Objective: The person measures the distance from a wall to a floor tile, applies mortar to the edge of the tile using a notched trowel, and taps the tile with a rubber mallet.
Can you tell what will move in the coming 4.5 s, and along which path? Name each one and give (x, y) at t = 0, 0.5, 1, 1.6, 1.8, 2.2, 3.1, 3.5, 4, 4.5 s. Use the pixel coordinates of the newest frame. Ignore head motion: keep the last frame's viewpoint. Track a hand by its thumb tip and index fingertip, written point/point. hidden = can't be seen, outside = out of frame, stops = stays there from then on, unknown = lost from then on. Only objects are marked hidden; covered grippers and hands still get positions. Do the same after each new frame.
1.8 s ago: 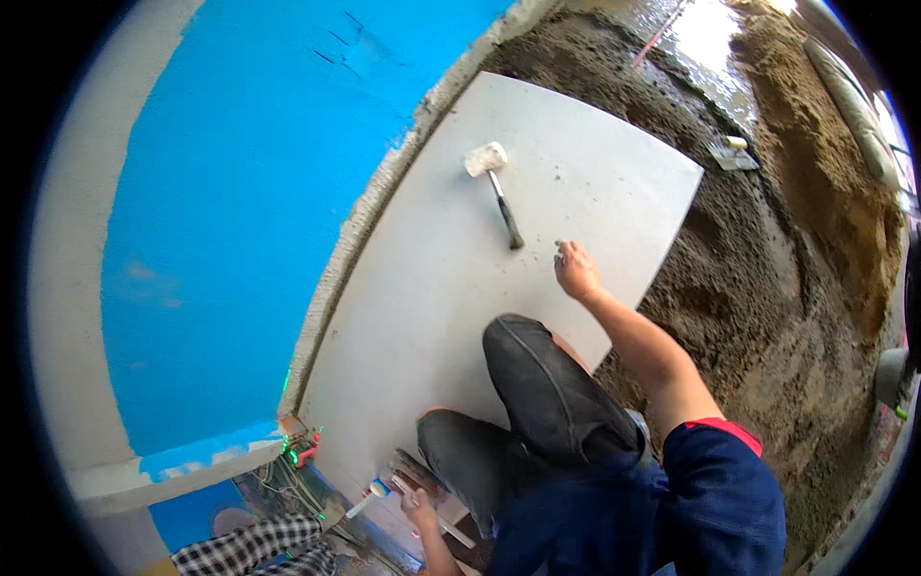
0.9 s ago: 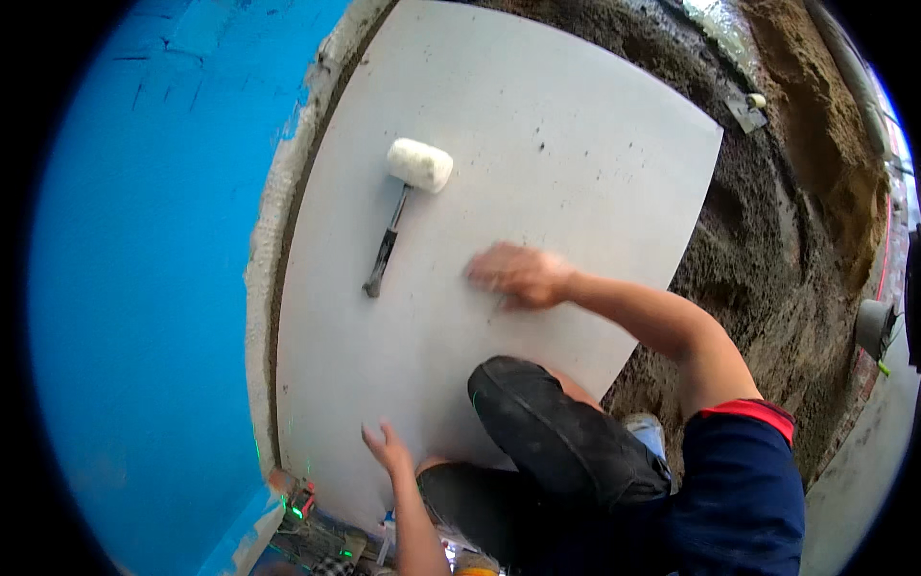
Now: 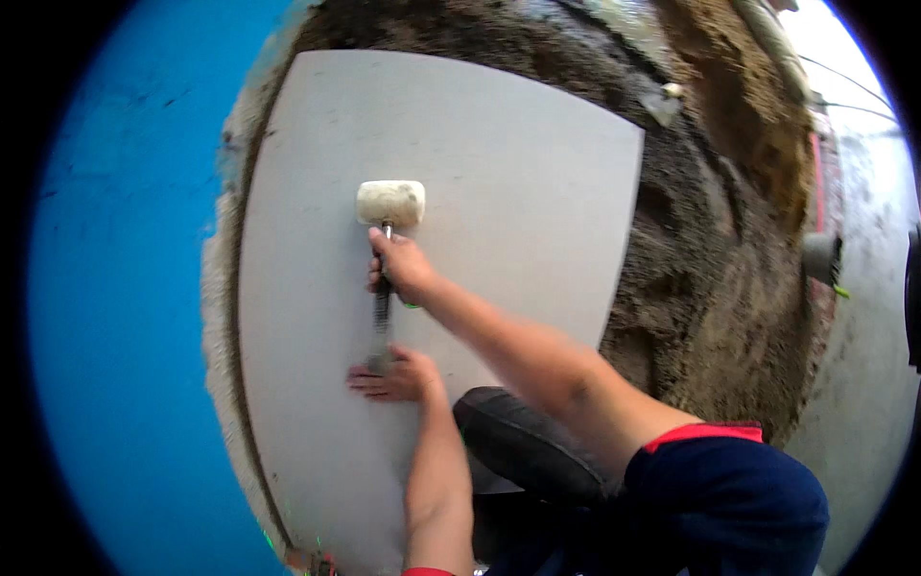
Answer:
white-headed rubber mallet: (387, 242) (751, 281) (672, 244) (693, 256) (663, 241) (480, 288) (392, 321) (392, 321) (396, 296) (366, 418)
right hand: (378, 230)/(375, 255) (738, 268)/(726, 269) (676, 228)/(669, 244) (687, 229)/(680, 246) (664, 224)/(657, 243) (479, 299)/(484, 309) (368, 163)/(355, 150) (521, 216)/(514, 200) (454, 244)/(455, 232) (397, 372)/(398, 366)

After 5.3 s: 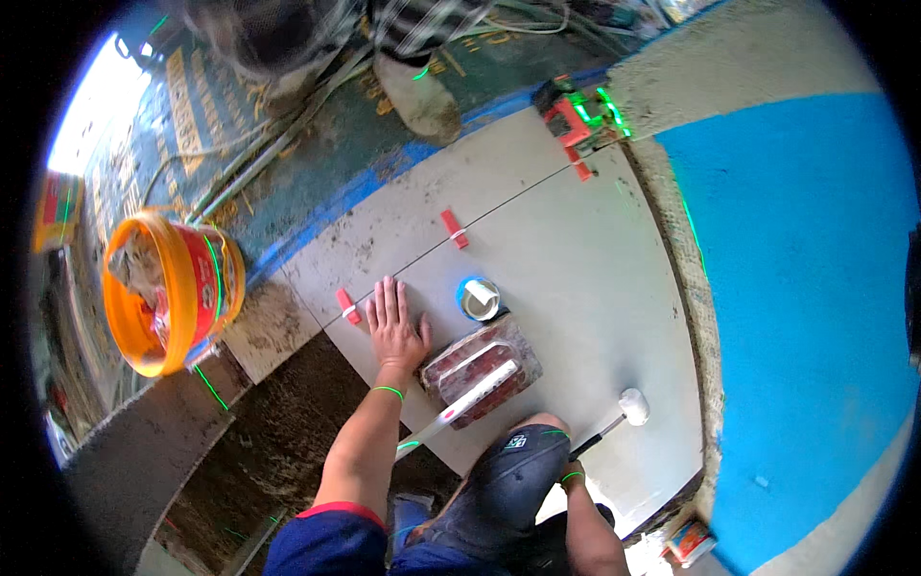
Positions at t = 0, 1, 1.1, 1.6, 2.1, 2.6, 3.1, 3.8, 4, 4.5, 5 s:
white-headed rubber mallet: (614, 422) (611, 429) (611, 429) (611, 429) (611, 429) (619, 398) (634, 388) stops
rectangular reddish float with long white handle: (479, 376) (479, 376) (479, 376) (465, 349) (636, 345) (648, 321) stops
left hand: (424, 318)/(400, 282) (371, 244)/(359, 220) (360, 257)/(361, 229) (389, 351)/(385, 322) (588, 384)/(604, 360) (563, 386)/(594, 368) (562, 396)/(552, 367) (576, 443)/(577, 425) (576, 445)/(579, 427) (584, 449)/(587, 428) (460, 561)/(446, 541)
right hand: (555, 460)/(559, 462) outside (544, 564)/(554, 558) (562, 503)/(582, 504) unknown

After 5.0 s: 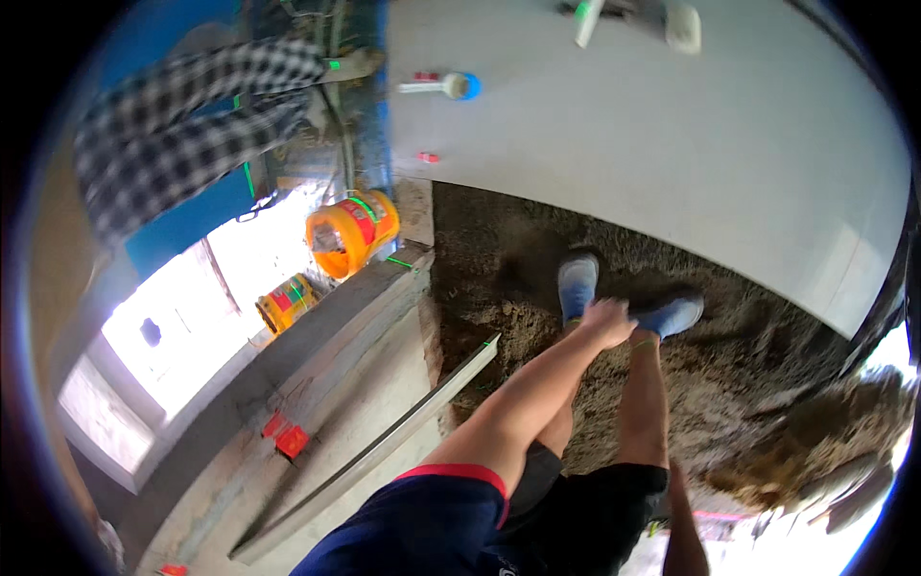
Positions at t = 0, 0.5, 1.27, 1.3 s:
left hand: (634, 323)/(621, 304) (300, 525)/(264, 478) unknown
right hand: (660, 467)/(664, 463) (696, 519)/(698, 516) (775, 492)/(785, 468) (765, 486)/(774, 465)

